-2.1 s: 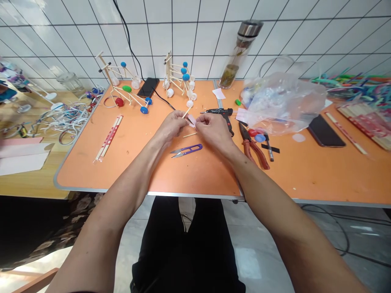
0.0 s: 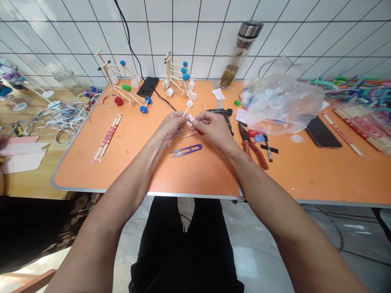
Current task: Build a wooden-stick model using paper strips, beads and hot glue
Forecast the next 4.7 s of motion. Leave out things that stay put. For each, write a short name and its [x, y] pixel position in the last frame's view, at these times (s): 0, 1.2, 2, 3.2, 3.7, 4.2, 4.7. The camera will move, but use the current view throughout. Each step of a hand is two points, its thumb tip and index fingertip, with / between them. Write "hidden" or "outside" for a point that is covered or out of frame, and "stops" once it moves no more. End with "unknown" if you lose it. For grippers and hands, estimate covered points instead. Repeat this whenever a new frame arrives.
short wooden stick: [185, 113] [188, 117] [193, 113] stops
pale pink paper strip: [191, 120] [191, 119] [196, 111] stops
left hand: [192, 119]/[185, 121] [197, 120]/[188, 123] stops
right hand: [188, 121]/[194, 124] [188, 120]/[195, 124] [193, 107]/[201, 116] [194, 107]/[201, 116] [194, 108]/[201, 116] [194, 109]/[201, 116] [192, 109]/[198, 116]

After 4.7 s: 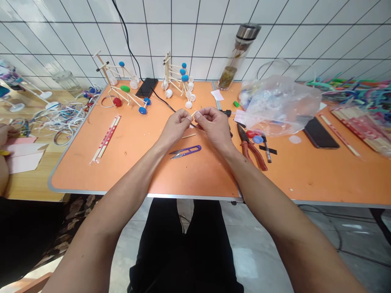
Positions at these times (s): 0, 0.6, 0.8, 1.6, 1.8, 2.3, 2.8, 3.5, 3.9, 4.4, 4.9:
pale pink paper strip: [195, 115] [195, 116] [197, 114] [196, 117] [195, 117] [195, 117] [201, 121] [196, 119] [195, 121] [199, 125] [194, 121]
right hand: [190, 110]/[196, 117] [190, 111]/[197, 116] [195, 106]/[200, 114] [195, 113]/[197, 116] [195, 113]/[197, 117] [194, 112]/[198, 117] [202, 105]/[204, 110] [194, 114]/[199, 120] [192, 114]/[198, 120] [194, 113]/[199, 115] [192, 119]/[195, 122]

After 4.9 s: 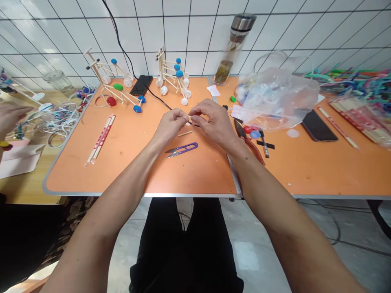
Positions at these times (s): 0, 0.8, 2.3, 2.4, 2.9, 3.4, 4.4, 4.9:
pale pink paper strip: [189, 118] [191, 118] [188, 109] [188, 110] [188, 110] [189, 110] [191, 109] [192, 108]
left hand: [188, 119]/[184, 121] [193, 117]/[189, 117] [194, 105]/[183, 112] [194, 106]/[183, 112] [194, 107]/[184, 114] stops
right hand: [187, 117]/[190, 119] [189, 113]/[192, 117] [184, 107]/[189, 116] [184, 109]/[188, 116] [186, 108]/[190, 117] [185, 105]/[191, 116] [186, 106]/[191, 111] [188, 105]/[192, 111]

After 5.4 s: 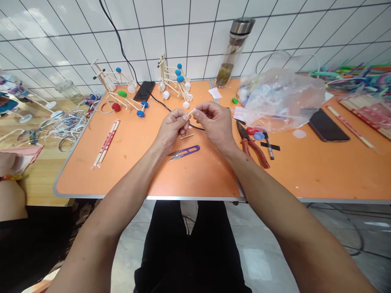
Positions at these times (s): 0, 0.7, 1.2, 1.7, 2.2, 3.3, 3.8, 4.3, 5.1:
left hand: [196, 111]/[186, 119] [197, 109]/[188, 120] [197, 107]/[189, 121] [195, 106]/[185, 121] [195, 101]/[182, 120] [196, 104]/[185, 121] [195, 104]/[186, 121] [195, 106]/[187, 123] [198, 110]/[184, 120]

